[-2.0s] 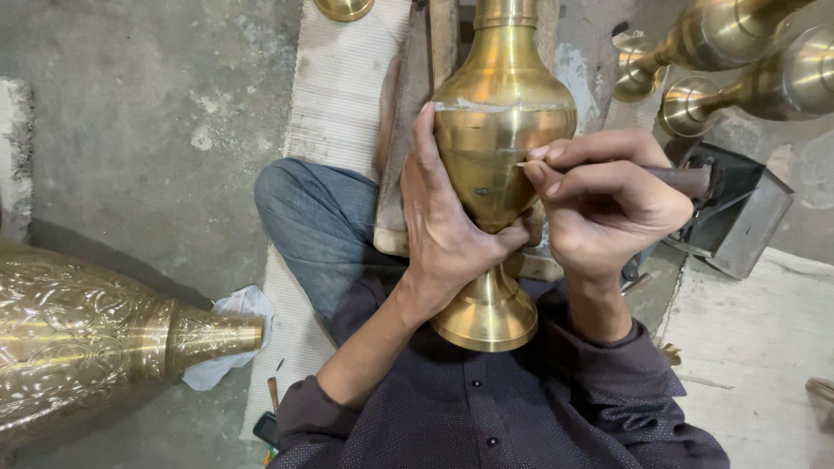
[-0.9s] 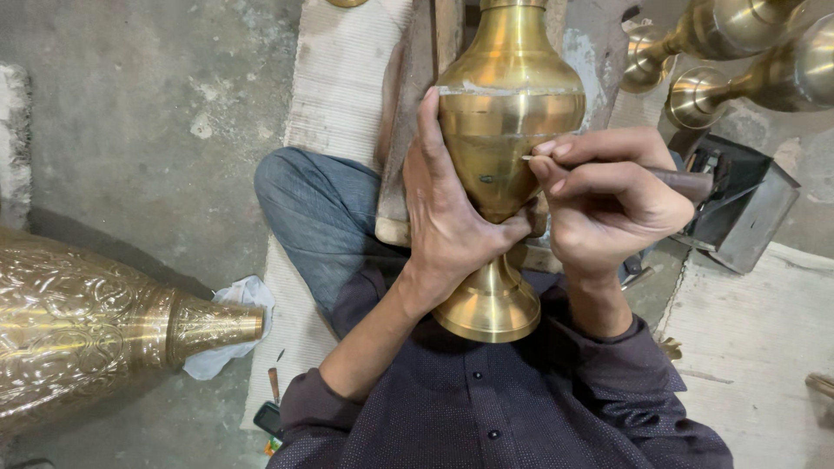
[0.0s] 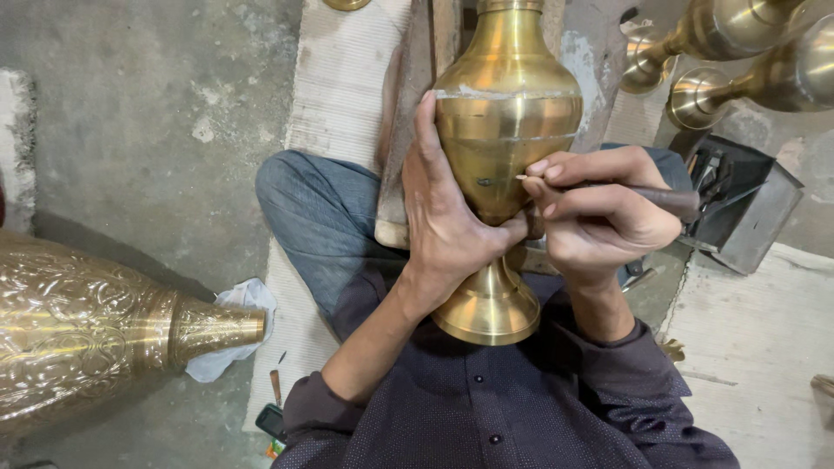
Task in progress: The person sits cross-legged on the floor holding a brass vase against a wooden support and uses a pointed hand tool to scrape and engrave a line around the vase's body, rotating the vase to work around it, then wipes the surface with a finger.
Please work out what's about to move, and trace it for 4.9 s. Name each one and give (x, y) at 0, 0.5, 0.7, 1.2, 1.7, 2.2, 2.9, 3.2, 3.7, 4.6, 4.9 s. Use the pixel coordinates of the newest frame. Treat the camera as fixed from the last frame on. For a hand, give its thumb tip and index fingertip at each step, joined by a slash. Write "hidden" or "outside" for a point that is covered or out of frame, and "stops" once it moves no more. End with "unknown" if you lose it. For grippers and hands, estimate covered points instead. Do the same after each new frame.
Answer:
plain brass vase with fluted rim: (508, 115) (509, 113) (508, 116) (509, 117) (511, 114) (513, 114) (519, 106) (520, 96) (512, 73) (508, 107) (509, 104)
pointed engraving tool with dark handle: (611, 193) (610, 198) (608, 198) (608, 206) (602, 214) (600, 218) (653, 193) (664, 175) (631, 127) (624, 125) (633, 154)
left hand: (525, 211)/(418, 94) (525, 214)/(421, 94) (524, 215)/(421, 96) (530, 216)/(421, 102) (535, 213)/(422, 99) (536, 217)/(425, 99) (546, 197)/(433, 86) (548, 191)/(431, 72) (546, 154)/(424, 50) (546, 172)/(436, 66) (543, 185)/(423, 64)
right hand: (529, 170)/(554, 200) (527, 181)/(551, 211) (527, 178)/(553, 210) (529, 186)/(551, 213) (530, 198)/(544, 225) (528, 199)/(544, 226) (584, 194)/(611, 192) (612, 176)/(630, 161) (573, 130)/(591, 90) (575, 129)/(577, 108) (571, 156)/(589, 116)

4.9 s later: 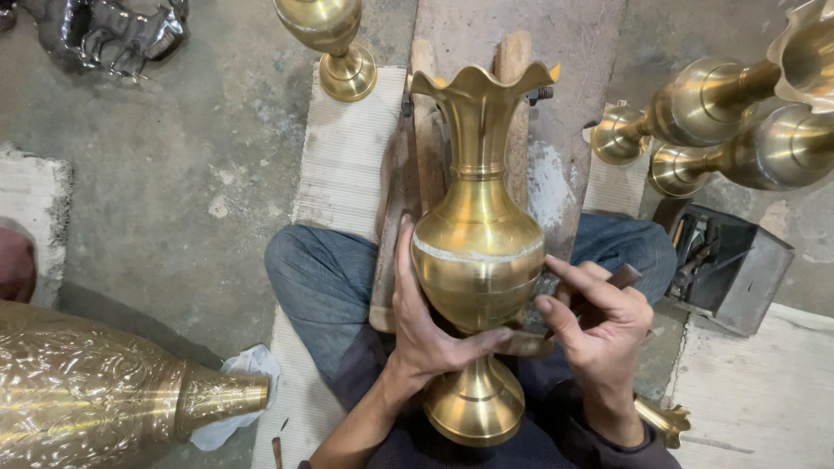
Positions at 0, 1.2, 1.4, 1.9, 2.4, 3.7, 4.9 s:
plain brass vase with fluted rim: (478, 253) (483, 268) (482, 268) (483, 283) (480, 289) stops
pointed engraving tool with dark handle: (593, 300) (585, 320) (568, 315) (560, 314) (599, 299) (595, 306) (601, 320)
left hand: (510, 334)/(401, 221) (494, 355)/(405, 253) (497, 351)/(405, 266) (506, 349)/(413, 301) (508, 350)/(417, 312) (511, 357)/(420, 316) (513, 355)/(425, 317)
right hand: (538, 296)/(552, 260) (531, 322)/(559, 271) (522, 332)/(541, 269) (525, 333)/(533, 272) (533, 304)/(595, 229) (521, 301)/(539, 310) (524, 313)/(543, 336)

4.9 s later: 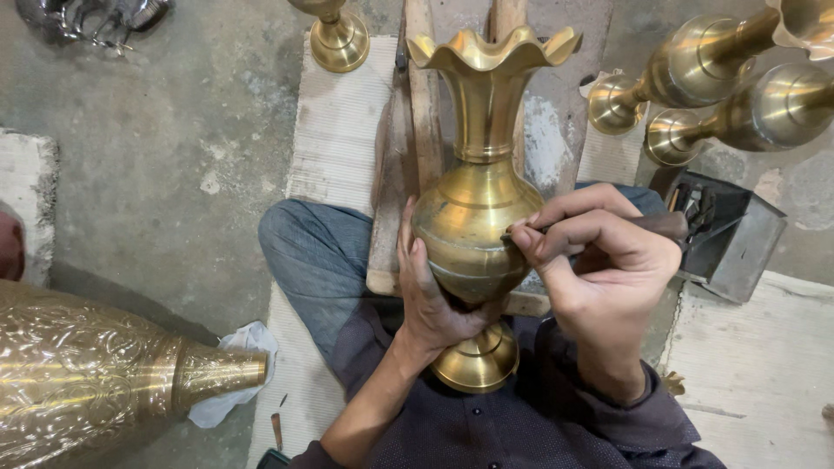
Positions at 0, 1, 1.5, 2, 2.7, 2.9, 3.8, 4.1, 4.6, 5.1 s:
plain brass vase with fluted rim: (478, 224) (480, 229) (480, 228) (480, 226) (478, 215) (473, 196) (474, 192) (478, 195) stops
pointed engraving tool with dark handle: (598, 229) (599, 249) (596, 251) (594, 252) (590, 227) (585, 203) (586, 213) (588, 233) (587, 242) (586, 249)
left hand: (510, 290)/(421, 239) (511, 293)/(420, 244) (510, 289)/(419, 243) (509, 288)/(417, 238) (507, 282)/(412, 226) (501, 272)/(405, 203) (502, 270)/(404, 198) (509, 274)/(405, 202) (511, 278)/(407, 208) (507, 278)/(407, 209)
right hand: (521, 231)/(540, 250) (523, 246)/(541, 271) (521, 241)/(540, 268) (522, 244)/(543, 271) (516, 223)/(536, 249) (509, 203)/(528, 226) (510, 208)/(529, 236) (512, 221)/(535, 247) (512, 227)/(533, 257) (509, 231)/(534, 260)

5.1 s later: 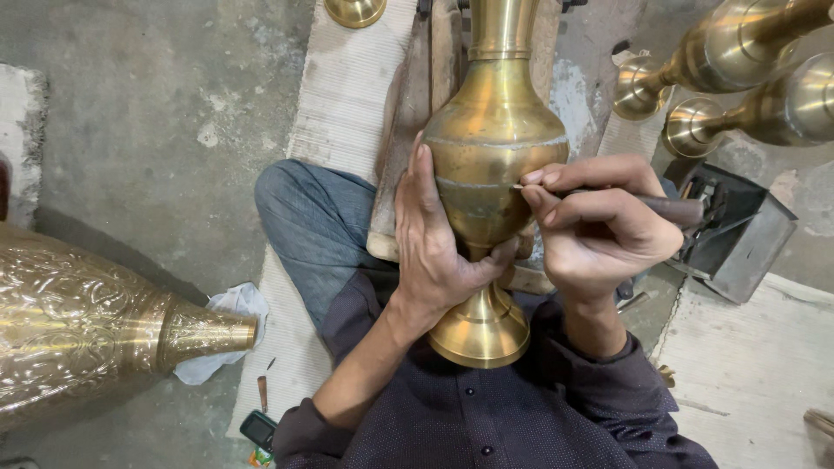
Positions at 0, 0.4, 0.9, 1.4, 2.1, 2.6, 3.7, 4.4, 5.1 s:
plain brass vase with fluted rim: (495, 147) (497, 148) (498, 151) (498, 153) (499, 154) (499, 156) (498, 154) (496, 150) (490, 122)
pointed engraving tool with dark handle: (610, 201) (610, 208) (610, 216) (606, 226) (600, 242) (596, 249) (586, 261) (580, 264) (596, 193)
left hand: (514, 239)/(415, 148) (512, 239)/(418, 149) (514, 241)/(418, 153) (517, 246)/(420, 158) (519, 251)/(422, 158) (516, 254)/(421, 163) (518, 257)/(420, 161) (512, 254)/(418, 154) (511, 220)/(401, 103)
right hand: (526, 178)/(551, 211) (528, 190)/(553, 222) (525, 190)/(553, 222) (528, 201)/(553, 233) (521, 220)/(547, 253) (521, 232)/(544, 262) (516, 238)/(537, 275) (513, 242)/(536, 273) (547, 188)/(573, 146)

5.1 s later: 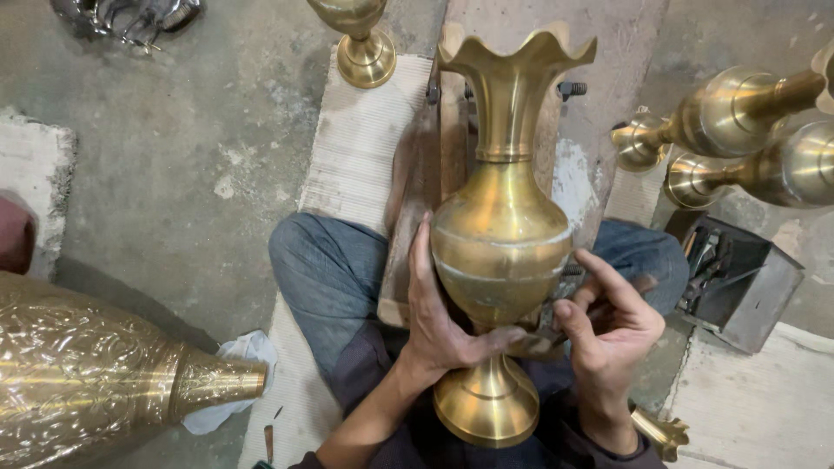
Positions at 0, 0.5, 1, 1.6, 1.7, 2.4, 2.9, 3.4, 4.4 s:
plain brass vase with fluted rim: (502, 242) (501, 232) (502, 233) (505, 254) (502, 253) (501, 265) (503, 271) (501, 273) (509, 285)
pointed engraving tool with dark handle: (606, 306) (597, 281) (599, 277) (602, 284) (604, 308) (597, 313) (576, 298) (574, 313) (595, 368)
left hand: (523, 335)/(417, 223) (521, 314)/(419, 201) (521, 314)/(421, 199) (530, 333)/(438, 260) (521, 334)/(417, 228) (516, 348)/(418, 236) (526, 349)/(424, 264) (522, 357)/(428, 262) (504, 368)/(434, 247)
right hand: (558, 298)/(582, 256) (554, 287)/(575, 245) (557, 291)/(579, 246) (550, 305)/(575, 241) (548, 312)/(587, 250) (555, 314)/(580, 257) (559, 317)/(543, 281) (546, 331)/(543, 275) (531, 374)/(576, 301)

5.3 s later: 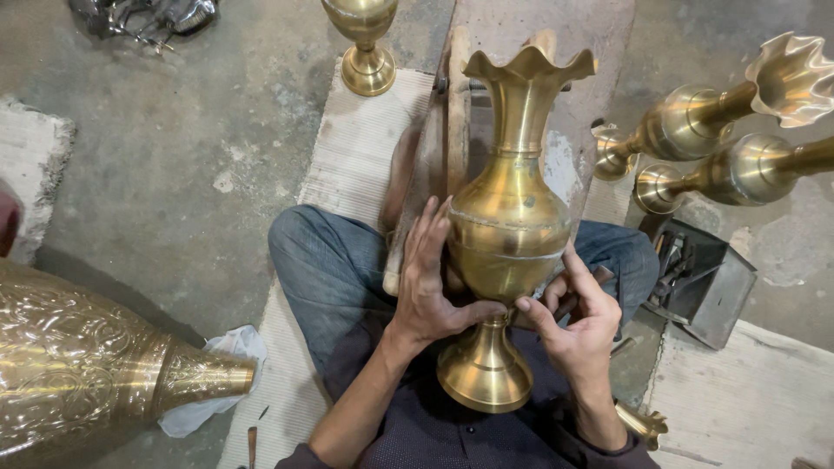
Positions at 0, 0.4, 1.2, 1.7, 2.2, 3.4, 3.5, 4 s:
left hand: (507, 313)/(444, 216) (499, 309)/(455, 236) (499, 302)/(460, 232) (500, 301)/(462, 229) (501, 301)/(462, 229) (500, 302)/(455, 229) stops
right hand: (521, 300)/(562, 241) (517, 297)/(560, 238) (513, 290)/(558, 230) (514, 291)/(560, 229) stops

